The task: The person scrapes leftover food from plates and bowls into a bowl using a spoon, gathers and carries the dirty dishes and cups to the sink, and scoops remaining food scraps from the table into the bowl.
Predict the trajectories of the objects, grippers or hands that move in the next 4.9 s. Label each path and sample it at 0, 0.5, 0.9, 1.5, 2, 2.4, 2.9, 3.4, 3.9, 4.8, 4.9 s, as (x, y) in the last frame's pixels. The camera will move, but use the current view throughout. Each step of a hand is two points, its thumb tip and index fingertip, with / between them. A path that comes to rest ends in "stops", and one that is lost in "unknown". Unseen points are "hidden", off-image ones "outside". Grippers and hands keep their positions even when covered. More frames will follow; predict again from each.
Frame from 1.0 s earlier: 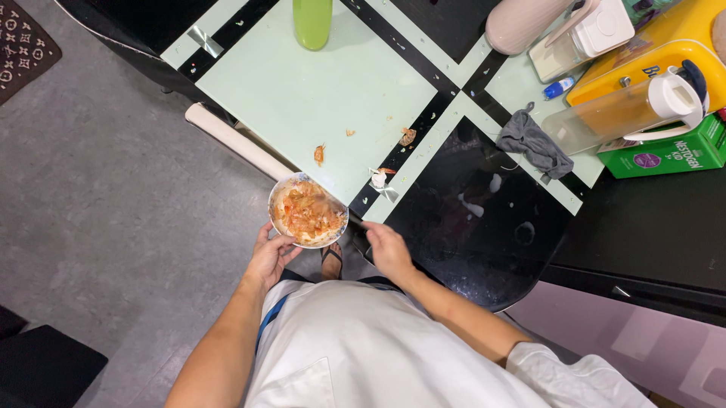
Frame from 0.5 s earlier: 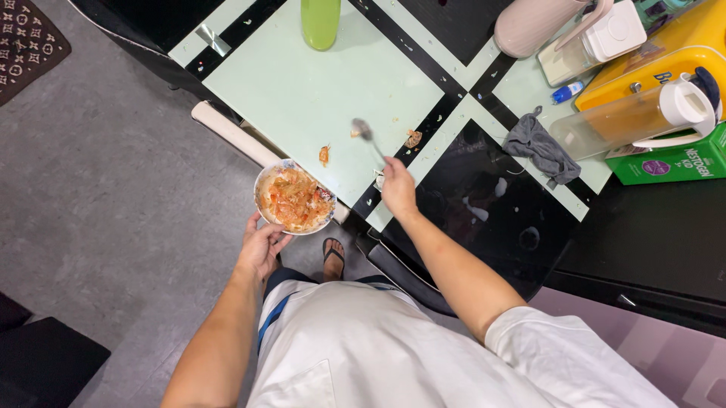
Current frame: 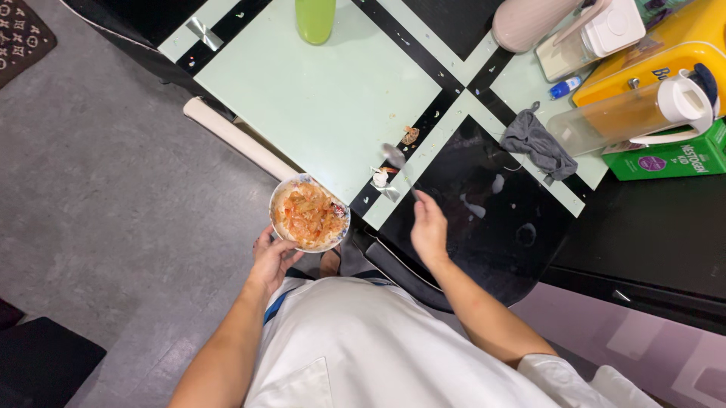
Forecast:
metal spoon: (403, 171) (342, 220) (339, 210) (407, 163) (403, 154) (402, 140) (377, 169) (358, 194) (389, 165) (407, 172) (378, 184)
white crumpled scrap: (380, 178) (324, 217) (332, 217) (331, 220) (331, 220) (331, 218) (330, 219) (329, 219) (327, 220) (333, 221) (333, 221)
brown food scrap: (410, 135) (410, 135) (410, 135) (395, 151) hidden hidden hidden hidden hidden hidden hidden
right hand: (417, 203)/(416, 194) (369, 241)/(364, 232) (373, 224)/(367, 217) (427, 187)/(424, 179) (422, 180)/(421, 172) (427, 161)/(423, 153) (403, 195)/(399, 186) (387, 212)/(381, 204) (406, 189)/(404, 180) (420, 199)/(419, 191) (397, 208)/(394, 199)

